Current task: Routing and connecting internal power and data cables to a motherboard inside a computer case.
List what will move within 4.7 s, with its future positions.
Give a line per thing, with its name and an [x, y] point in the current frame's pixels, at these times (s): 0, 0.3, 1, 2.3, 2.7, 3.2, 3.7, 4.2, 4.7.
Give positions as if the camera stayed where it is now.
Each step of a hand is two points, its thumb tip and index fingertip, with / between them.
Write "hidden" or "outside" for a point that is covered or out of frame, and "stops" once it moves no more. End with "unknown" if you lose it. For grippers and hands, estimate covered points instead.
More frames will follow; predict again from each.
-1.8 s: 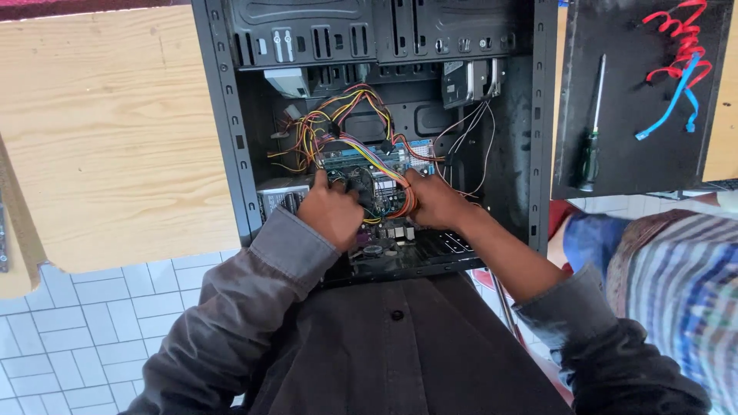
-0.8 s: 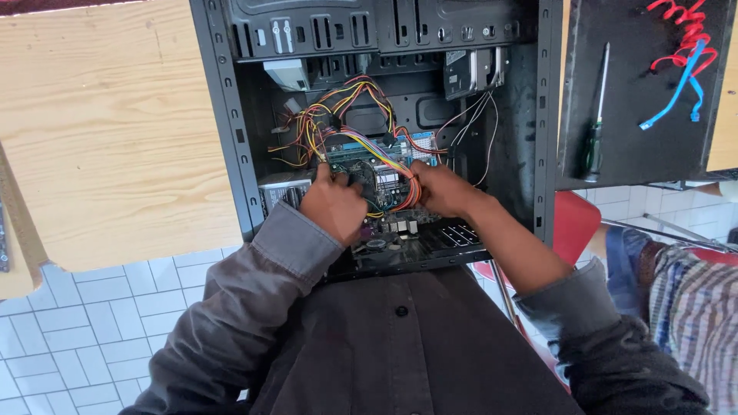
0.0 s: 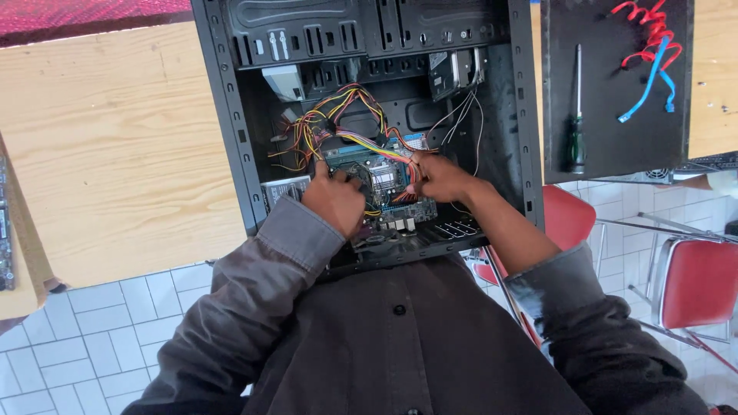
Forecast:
right hand: [404, 192]/[410, 173] [403, 199]/[409, 178] [403, 208]/[405, 184] [398, 205]/[403, 179] [406, 205]/[404, 180] [410, 200]/[403, 178] [410, 205]/[399, 174] [409, 207]/[401, 178] [409, 211]/[401, 179]

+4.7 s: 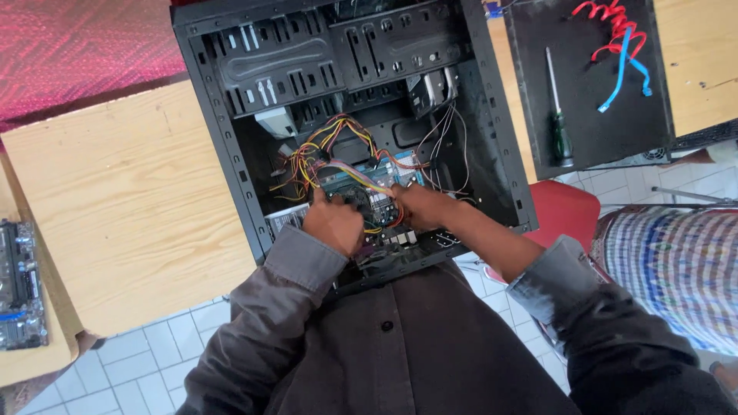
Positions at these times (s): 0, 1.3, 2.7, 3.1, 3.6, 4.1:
multicolored power cable bundle: [357, 175] [365, 172] [364, 162] [367, 146] [335, 161] [335, 160]
left hand: [356, 228]/[346, 234] [357, 222]/[343, 237] [358, 216]/[352, 218] [384, 193]/[388, 172] [419, 169]/[422, 168] [425, 185]/[405, 189]
right hand: [407, 224]/[396, 194] [405, 221]/[400, 203] [409, 200]/[403, 189] [414, 184]/[401, 167] [432, 191]/[420, 181] [443, 176]/[427, 177]

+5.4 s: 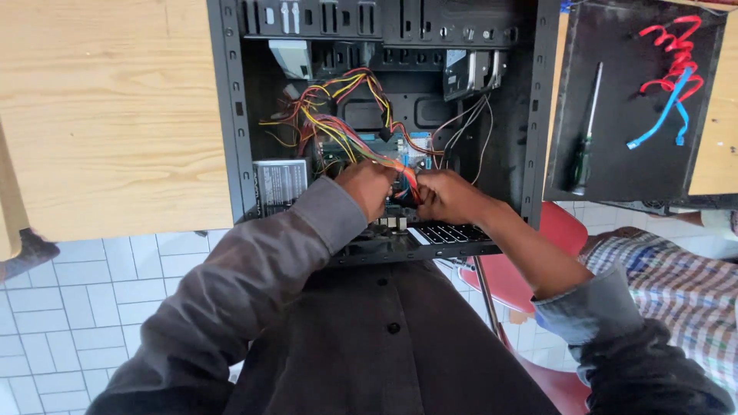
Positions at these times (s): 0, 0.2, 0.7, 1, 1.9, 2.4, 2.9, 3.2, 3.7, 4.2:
multicolored power cable bundle: [360, 146] [359, 147] [350, 154] [343, 152] [345, 155] [347, 156] stops
left hand: [387, 189]/[397, 177] [392, 194]/[396, 184] [374, 207]/[367, 200] [362, 216]/[375, 194] [358, 215]/[370, 196] [363, 221]/[380, 208] [369, 221]/[381, 208] [366, 214]/[376, 200] [382, 218]/[387, 195] [382, 215]/[387, 191]
right hand: [417, 216]/[419, 201] [416, 208]/[412, 191] [411, 206]/[409, 197] [407, 208]/[407, 202] [407, 212]/[403, 203] [417, 205]/[402, 203] [409, 196]/[410, 203] [412, 200]/[410, 203] [411, 199]/[409, 201] [406, 198]/[408, 199]

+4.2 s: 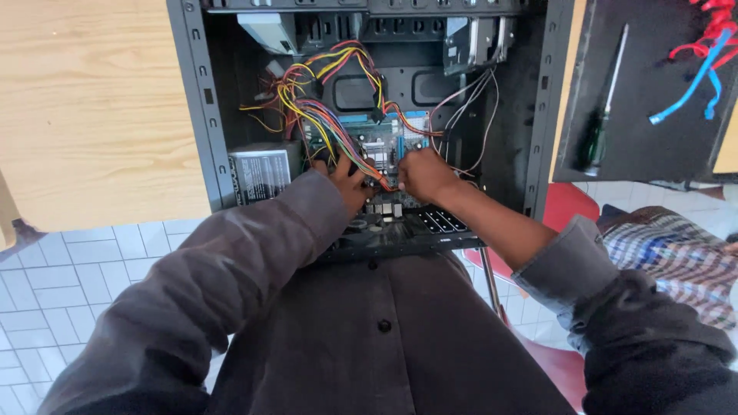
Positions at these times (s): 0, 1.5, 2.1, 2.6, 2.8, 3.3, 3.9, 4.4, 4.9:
multicolored power cable bundle: [340, 138] [337, 135] [339, 133] [338, 130] [337, 131] [332, 128] [323, 124] stops
left hand: [376, 202]/[380, 176] [371, 192]/[371, 182] [364, 194]/[375, 177] [371, 185]/[374, 167] [370, 194]/[369, 182] [340, 221]/[370, 196] [252, 207]/[277, 201] [245, 198]/[262, 192] [247, 199]/[260, 194]
right hand: [401, 184]/[403, 184] [400, 183]/[404, 185] [400, 183]/[406, 183] [408, 176]/[411, 182] [406, 181]/[408, 183] [433, 132]/[425, 124] [411, 132]/[389, 111] [405, 127]/[391, 126] [398, 138]/[374, 110]

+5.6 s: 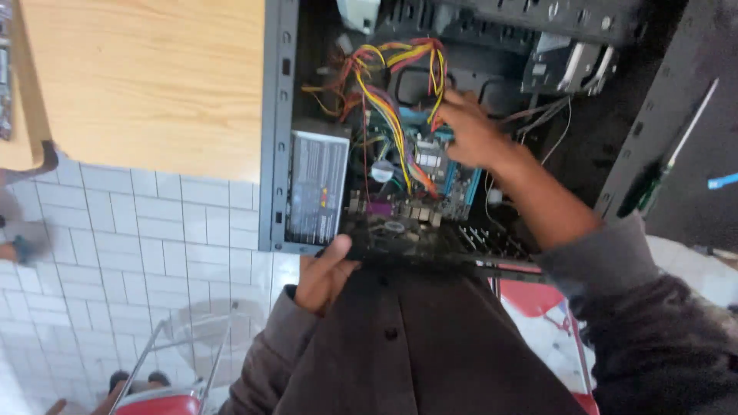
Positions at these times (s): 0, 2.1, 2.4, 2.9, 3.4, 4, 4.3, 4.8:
right hand: [444, 150]/[433, 126] [506, 133]/[479, 96] [590, 79]/[581, 57] [615, 94]/[602, 91] [681, 106]/[663, 94] [645, 76]/[720, 4] [594, 110]/[694, 9] [628, 100]/[687, 65]

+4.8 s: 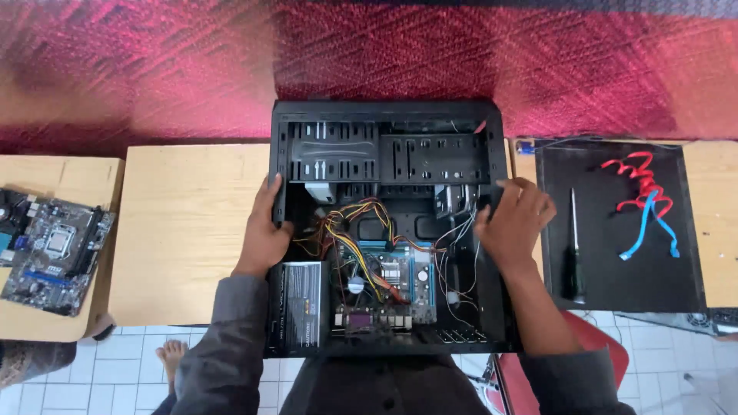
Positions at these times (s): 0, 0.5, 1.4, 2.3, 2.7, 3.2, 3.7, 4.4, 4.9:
left hand: [284, 224]/[278, 174] [284, 222]/[276, 174] [332, 397]/[333, 386] [352, 375]/[341, 345] [349, 371]/[328, 337] [349, 372]/[329, 346] [348, 376]/[335, 358] [329, 373]/[339, 357] [332, 395]/[336, 363]
right hand: [488, 214]/[500, 191] [483, 211]/[496, 198] [415, 323]/[393, 326] [379, 307]/[360, 304] [335, 324]/[338, 330] [341, 325]/[340, 332] [410, 283]/[384, 252] [403, 270]/[379, 244] [392, 258]/[369, 239]

